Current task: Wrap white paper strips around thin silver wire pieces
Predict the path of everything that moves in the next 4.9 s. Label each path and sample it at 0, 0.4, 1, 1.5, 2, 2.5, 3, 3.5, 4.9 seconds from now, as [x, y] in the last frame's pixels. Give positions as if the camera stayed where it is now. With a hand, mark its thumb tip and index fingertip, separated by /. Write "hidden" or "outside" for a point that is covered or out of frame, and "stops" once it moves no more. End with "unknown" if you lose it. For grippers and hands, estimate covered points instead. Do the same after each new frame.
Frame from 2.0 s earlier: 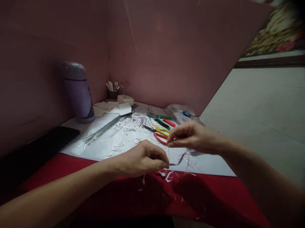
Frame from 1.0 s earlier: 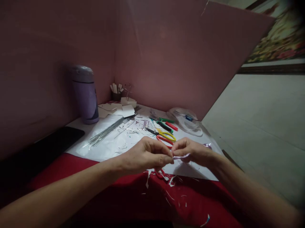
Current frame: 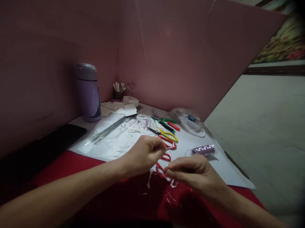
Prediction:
thin wire piece wrapped in lilac thread: [170, 149] [180, 155] [179, 166] [173, 149] [182, 171] [171, 147] [167, 150] [175, 150] [176, 148]
lilac thread strand: [165, 166] [174, 152] [171, 152] [169, 162] [172, 157] [169, 155] [166, 161] [176, 155] [173, 145]
left hand: [165, 153]/[166, 160] [177, 158]/[175, 163] [173, 166]/[176, 171] [169, 152]/[170, 158] [177, 170]/[178, 174] [168, 152]/[168, 156] [160, 153]/[165, 159] [171, 153]/[171, 156] [171, 152]/[172, 155]
right hand: [168, 173]/[165, 178] [173, 152]/[172, 154] [173, 150]/[172, 149] [169, 167]/[168, 170] [174, 157]/[172, 157] [167, 157]/[165, 161] [169, 168]/[165, 174] [176, 154]/[175, 158] [172, 144]/[172, 147]

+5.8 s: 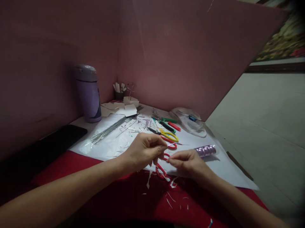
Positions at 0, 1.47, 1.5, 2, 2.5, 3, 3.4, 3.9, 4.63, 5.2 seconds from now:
thin wire piece wrapped in lilac thread: [171, 146] [170, 144] [170, 143] [171, 144] [175, 146] [167, 148] [166, 151] [168, 154] [171, 157] [176, 159]
lilac thread strand: [167, 158] [168, 151] [166, 153] [165, 159] hidden hidden hidden hidden hidden hidden
left hand: [169, 148]/[169, 152] [167, 148]/[168, 152] [166, 147]/[168, 150] [169, 147]/[168, 150] [171, 149]/[171, 151] [169, 150]/[169, 153] [167, 152]/[164, 153] [168, 152]/[166, 151] [164, 154]/[170, 159] [166, 147]/[166, 149]
right hand: [168, 161]/[167, 165] [167, 152]/[167, 155] [166, 155]/[166, 159] [165, 163]/[161, 164] [177, 147]/[171, 142] [168, 147]/[173, 158] [171, 149]/[168, 153] [173, 147]/[171, 157] [174, 150]/[171, 153] [178, 162]/[177, 162]

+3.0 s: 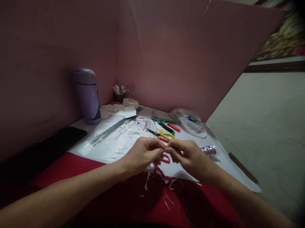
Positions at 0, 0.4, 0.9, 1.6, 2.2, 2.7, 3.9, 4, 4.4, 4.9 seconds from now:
thin wire piece wrapped in lilac thread: [165, 149] [164, 152] [166, 155] [170, 158] [174, 160] [165, 159] [170, 151] [169, 159] [177, 145] [183, 139]
left hand: [166, 151]/[167, 154] [165, 153]/[162, 154] [166, 153]/[164, 153] [163, 156]/[168, 160] [165, 149]/[165, 150] [169, 149]/[165, 147] [178, 141]/[179, 141] [175, 136]/[176, 136] [173, 134]/[172, 135] [156, 123]/[159, 119]
right hand: [166, 148]/[171, 159] [169, 150]/[166, 154] [171, 148]/[169, 158] [172, 151]/[170, 154] [175, 163]/[175, 163] [179, 168]/[173, 175] [173, 160]/[167, 163] [173, 160]/[169, 166] [182, 151]/[180, 154] [187, 139]/[185, 144]

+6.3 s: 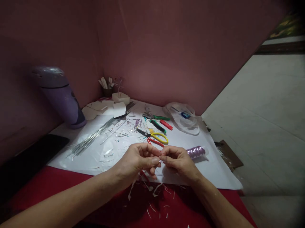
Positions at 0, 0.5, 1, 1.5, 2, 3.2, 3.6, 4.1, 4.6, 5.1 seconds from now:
thin wire piece wrapped in lilac thread: [161, 161] [158, 159] [153, 155] [155, 157] [155, 160] [151, 145] [149, 150] [150, 151] [150, 151] [152, 152]
lilac thread strand: hidden hidden [153, 159] [155, 152] [156, 151] [149, 159] [150, 155] [150, 154] [152, 153] [155, 150]
small white paper strip: [159, 160] [156, 158] [151, 154] [154, 157] [153, 159] [149, 145] [148, 149] [149, 150] [149, 151] [151, 152]
left hand: [162, 160]/[161, 156] [158, 157]/[157, 158] [155, 152]/[151, 155] [157, 158]/[153, 161] [158, 161]/[154, 164] [151, 144]/[148, 148] [151, 148]/[148, 152] [152, 151]/[148, 155] [153, 150]/[148, 153] [152, 153]/[149, 156]
right hand: [160, 157]/[163, 160] [160, 160]/[162, 172] [153, 158]/[154, 170] [155, 151]/[162, 161] [155, 148]/[160, 156] [149, 162]/[151, 171] [153, 157]/[154, 166] [151, 154]/[155, 162] [153, 152]/[159, 161] [155, 150]/[160, 159]

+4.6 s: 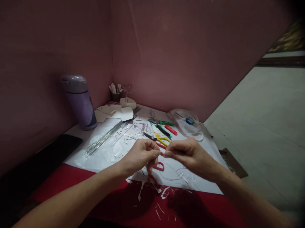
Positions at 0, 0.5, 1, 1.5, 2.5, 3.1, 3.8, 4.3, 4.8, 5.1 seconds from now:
thin wire piece wrapped in lilac thread: [162, 153] [163, 154] [164, 157] [167, 164] [166, 162] [164, 155] stops
lilac thread strand: [164, 155] [166, 152] [166, 151] [167, 152] [167, 152] [167, 158] [165, 161] stops
small white paper strip: [160, 153] [162, 154] [163, 157] [165, 164] [164, 162] [162, 154] stops
left hand: [165, 152]/[160, 154] [163, 154]/[160, 157] [166, 158]/[162, 160] [169, 163]/[164, 165] [168, 161]/[164, 164] [165, 155]/[160, 158] stops
right hand: [165, 154]/[170, 162] [167, 152]/[171, 161] [166, 151]/[170, 158] [166, 150]/[169, 158] [167, 151]/[169, 158] [168, 159]/[171, 168] [165, 160]/[166, 167] [163, 162]/[164, 170] [164, 161]/[165, 170] [165, 161]/[168, 170]

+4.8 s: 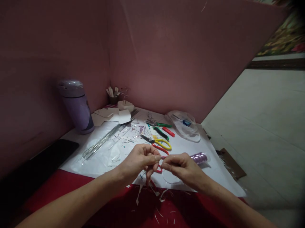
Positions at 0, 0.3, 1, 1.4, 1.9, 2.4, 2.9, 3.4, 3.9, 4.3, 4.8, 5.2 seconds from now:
thin wire piece wrapped in lilac thread: [163, 157] [161, 157] [165, 161] [162, 156] [161, 152] [161, 153] [161, 155] [160, 156] [158, 150] [159, 152] [158, 154] [162, 157]
lilac thread strand: [161, 164] [160, 163] [166, 157] [161, 167] [162, 160] [157, 165] [159, 168] [161, 166] [162, 159] [160, 156] [156, 162] [160, 164]
small white paper strip: [161, 157] [160, 157] [163, 161] [160, 156] [160, 152] [159, 153] [160, 155] [159, 155] [157, 150] [158, 151] [158, 152] [161, 157]
left hand: [163, 156]/[159, 161] [163, 156]/[159, 160] [165, 162]/[163, 164] [162, 154]/[159, 159] [161, 152]/[159, 156] [160, 150]/[157, 156] [162, 155]/[159, 159] [162, 156]/[159, 160] [158, 147]/[155, 152] [157, 152]/[159, 156] [159, 153]/[159, 157] [163, 156]/[161, 161]
right hand: [161, 163]/[162, 172] [162, 163]/[165, 172] [171, 156]/[171, 163] [167, 173]/[167, 181] [165, 158]/[166, 165] [161, 168]/[157, 175] [161, 176]/[160, 186] [160, 173]/[163, 185] [166, 160]/[166, 162] [162, 157]/[160, 156] [162, 171]/[154, 170] [161, 165]/[157, 169]

